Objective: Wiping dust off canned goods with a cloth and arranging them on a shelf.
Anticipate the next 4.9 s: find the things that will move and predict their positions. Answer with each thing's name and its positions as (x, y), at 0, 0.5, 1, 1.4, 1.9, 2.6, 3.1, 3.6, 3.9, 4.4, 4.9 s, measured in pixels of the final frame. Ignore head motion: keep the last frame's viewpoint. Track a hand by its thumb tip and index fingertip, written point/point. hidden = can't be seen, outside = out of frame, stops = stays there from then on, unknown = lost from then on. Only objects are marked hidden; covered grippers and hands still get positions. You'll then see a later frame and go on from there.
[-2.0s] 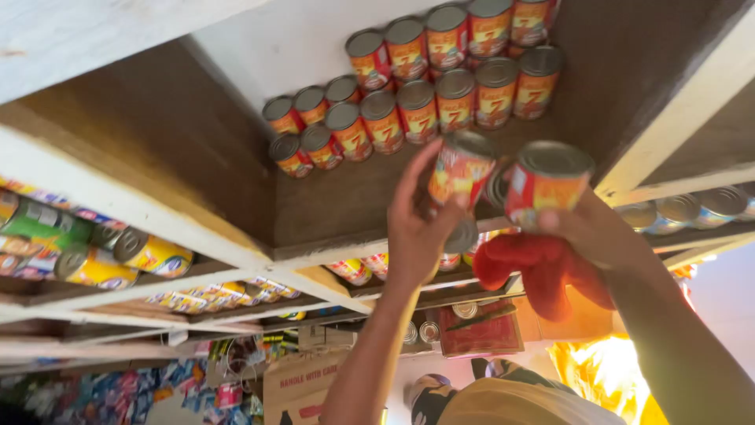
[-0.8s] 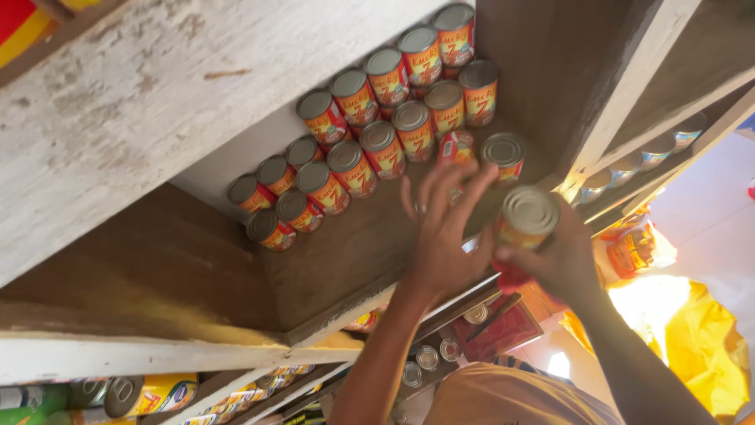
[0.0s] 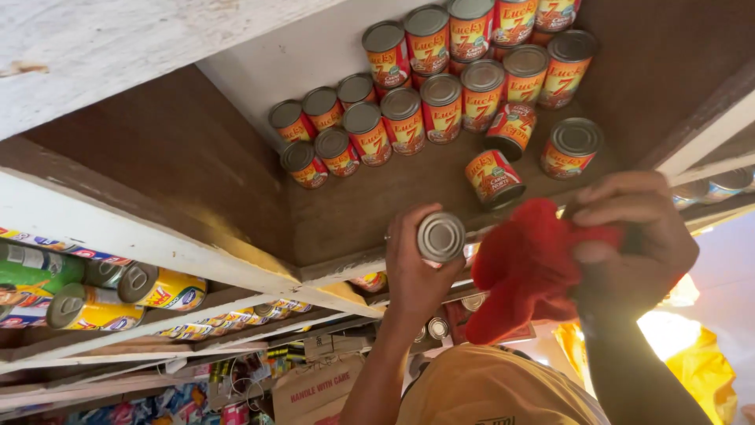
red cloth: (528, 269) (477, 273) (472, 263) (483, 279) (460, 255) (526, 310) (530, 308) (478, 293) (495, 295) (470, 308) (477, 329)
small Lucky 7 can: (440, 238) (457, 232) (449, 240) (449, 243) (457, 232) (454, 242) (440, 241) (442, 257) (443, 260) (437, 276) (442, 285)
left hand: (457, 258)/(437, 209) (476, 244)/(455, 206) (479, 255)/(447, 213) (479, 260)/(449, 212) (470, 264)/(457, 214) (463, 266)/(452, 215) (462, 266)/(433, 213) (418, 248)/(450, 236) (423, 249)/(453, 238) (429, 315)/(433, 248) (450, 325)/(457, 263)
right hand: (571, 243)/(586, 221) (479, 233)/(469, 211) (461, 250)/(444, 220) (467, 253)/(449, 221) (464, 282)/(440, 248) (527, 262)/(512, 234) (552, 261)/(541, 228) (460, 297)/(471, 288) (483, 276)/(503, 267) (475, 342)/(464, 301) (473, 320)/(464, 285)

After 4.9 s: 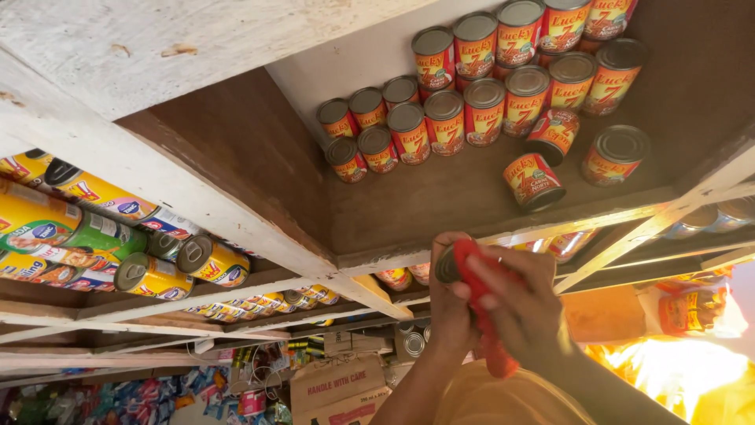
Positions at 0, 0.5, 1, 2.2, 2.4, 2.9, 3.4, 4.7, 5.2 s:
red cloth: (484, 307) (503, 306) (507, 302) (513, 315) (509, 303) (517, 305) (526, 314) (519, 303) (520, 292)
small Lucky 7 can: (451, 266) (472, 269) (477, 262) (492, 272) (485, 273) (495, 274) (500, 276) (490, 285) (492, 279)
left hand: (457, 299)/(466, 248) (484, 293)/(478, 246) (472, 286)/(486, 236) (509, 294)/(493, 239) (516, 326)/(496, 244) (497, 305)/(501, 243) (509, 302)/(497, 237) (525, 325)/(499, 250) (507, 290)/(493, 242)
right hand: (480, 299)/(471, 266) (509, 278)/(498, 243) (511, 271)/(498, 232) (526, 287)/(514, 246) (512, 304)/(506, 271) (532, 276)/(512, 238) (535, 263)/(517, 230) (533, 273)/(512, 244) (522, 292)/(513, 269)

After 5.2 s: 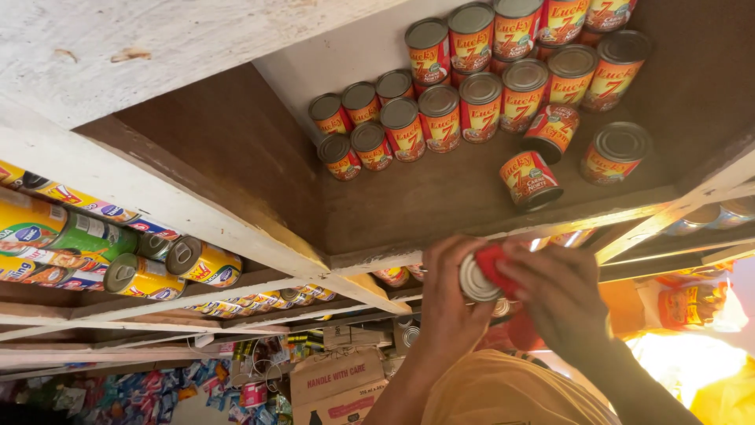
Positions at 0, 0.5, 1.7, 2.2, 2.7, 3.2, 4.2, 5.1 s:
red cloth: (510, 289) (529, 302) (498, 283) (495, 303) (482, 283) (476, 269) (488, 274) (481, 272)
small Lucky 7 can: (481, 276) (471, 266) (465, 253) (445, 212) (371, 71) (379, 71) stops
small Lucky 7 can: (531, 181) (531, 181) (531, 181) (531, 181) (531, 181) (531, 181) (531, 181) (442, 192)
left hand: (497, 288)/(482, 239) (488, 298)/(457, 226) (433, 245)/(472, 232) (407, 205)/(436, 177) (395, 75)/(352, 38) (389, 73)/(350, 42) (423, 94)/(385, 41) (432, 182)/(420, 150)
right hand: (512, 289)/(503, 266) (571, 266)/(548, 247) (500, 284)/(492, 269) (504, 256)/(482, 241) (433, 200)/(433, 181) (430, 198)/(428, 186) (421, 224)/(432, 205) (491, 203)/(497, 170)

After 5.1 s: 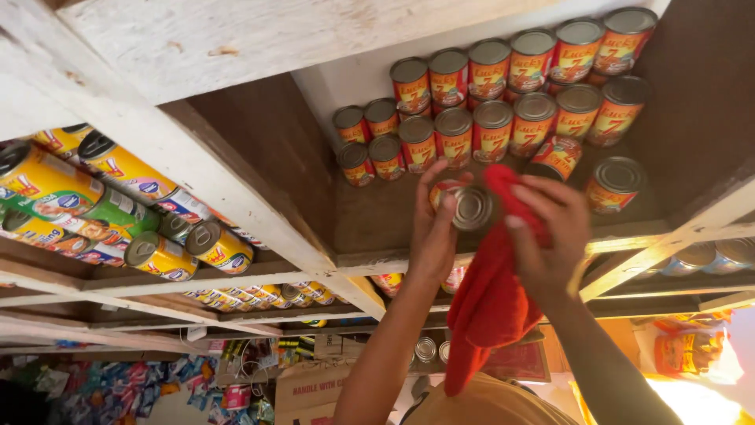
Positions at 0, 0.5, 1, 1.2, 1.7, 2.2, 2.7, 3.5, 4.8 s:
red cloth: (493, 283) (447, 268) (446, 266) (469, 273) (432, 265) (390, 263) (416, 245) (416, 267) (446, 248)
small Lucky 7 can: (461, 204) (437, 198) (440, 202) (434, 201) (421, 204) (393, 187) (399, 182) (435, 209) (435, 201)
left hand: (453, 194)/(443, 164) (420, 179)/(433, 180) (414, 182)/(424, 180) (422, 181)/(412, 168) (410, 189)/(411, 170) (406, 173)/(399, 157) (425, 199)/(413, 151) (447, 236)/(443, 156) (433, 211)/(442, 162)
right hand: (508, 219)/(517, 189) (440, 223)/(427, 209) (444, 239)/(426, 225) (496, 217)/(482, 199) (432, 192)/(426, 163) (403, 193)/(412, 154) (448, 178)/(448, 158) (427, 230)/(425, 212) (466, 221)/(482, 199)

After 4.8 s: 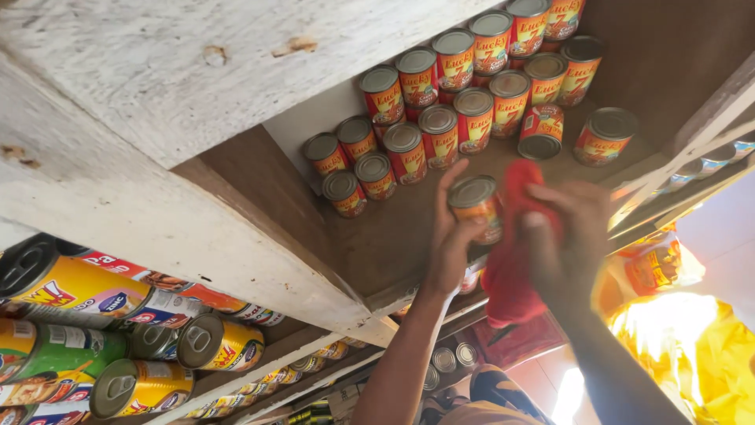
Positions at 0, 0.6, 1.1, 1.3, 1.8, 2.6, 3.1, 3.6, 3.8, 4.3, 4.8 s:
red cloth: (516, 254) (506, 255) (488, 275) (489, 272) (499, 269) (535, 254) (544, 264) (546, 268) (592, 244) (560, 261) (543, 246)
small Lucky 7 can: (477, 208) (480, 200) (469, 208) (473, 205) (471, 186) (475, 189) (469, 186) (475, 189) (502, 185) (509, 192) (471, 182)
left hand: (483, 219)/(459, 165) (486, 241)/(480, 206) (588, 316)/(520, 266) (594, 308)/(532, 243) (488, 183)/(457, 148) (465, 183)/(448, 165) (473, 181)/(454, 164) (524, 189)/(468, 155) (545, 192)/(494, 152) (529, 212)/(512, 158) (470, 180)/(445, 171)
right hand: (529, 217)/(533, 188) (464, 224)/(497, 175) (454, 231)/(482, 184) (458, 231)/(487, 181) (484, 234)/(501, 169) (521, 170)/(494, 132) (517, 196)/(506, 139) (531, 225)/(515, 191) (594, 178)/(575, 149) (531, 203)/(514, 172) (554, 170)/(531, 131)

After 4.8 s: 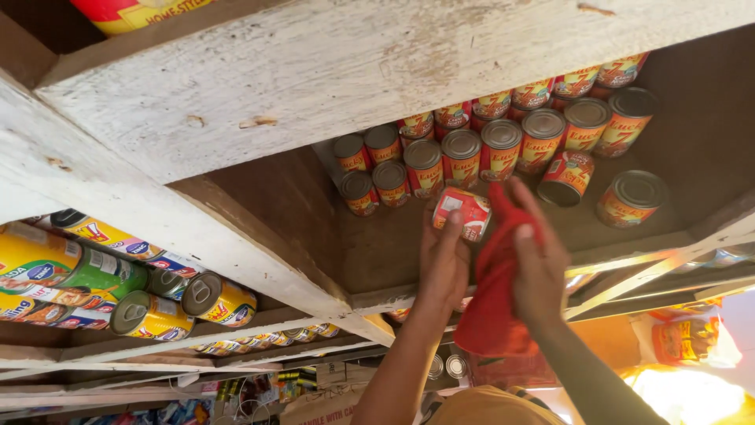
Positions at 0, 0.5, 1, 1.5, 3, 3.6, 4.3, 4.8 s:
red cloth: (498, 289) (481, 300) (500, 290) (505, 283) (485, 277) (489, 276) (509, 315) (512, 307)
small Lucky 7 can: (461, 214) (443, 210) (376, 140) (378, 127) (380, 131) (378, 123) stops
left hand: (457, 213)/(444, 197) (424, 203)/(444, 187) (401, 147)/(345, 118) (395, 139)/(348, 110) (391, 148)/(356, 120) (394, 143)/(356, 114) (597, 197)/(576, 145) (595, 197)/(574, 147)
right hand: (523, 226)/(519, 185) (491, 252)/(468, 218) (477, 206)/(457, 177) (464, 198)/(443, 163) (431, 195)/(420, 143) (435, 190)/(426, 142) (515, 271)/(509, 249) (512, 273)/(514, 251)

